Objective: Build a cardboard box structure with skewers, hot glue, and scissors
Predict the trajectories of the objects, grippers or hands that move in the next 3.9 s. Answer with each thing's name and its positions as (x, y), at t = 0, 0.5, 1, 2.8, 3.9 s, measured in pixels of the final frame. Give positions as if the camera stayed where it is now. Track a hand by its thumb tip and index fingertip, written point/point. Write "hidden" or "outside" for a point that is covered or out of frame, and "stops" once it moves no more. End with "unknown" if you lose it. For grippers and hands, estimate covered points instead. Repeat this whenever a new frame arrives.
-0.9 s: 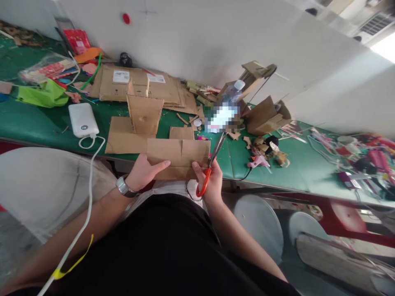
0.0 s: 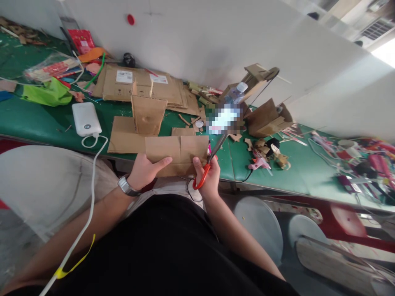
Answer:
rectangular cardboard piece: (177, 155) (167, 141) (168, 142) (170, 147) hidden
red-handled scissors: (209, 163) (200, 178) (183, 192) (181, 188) (180, 186)
left hand: (173, 158)/(167, 152) (157, 158)/(152, 145) (155, 161)/(153, 145) (158, 151)/(153, 147) unknown
right hand: (193, 156)/(197, 152) (187, 186)/(190, 177) (177, 198)/(174, 190) (176, 187)/(171, 185) (173, 186)/(169, 185)

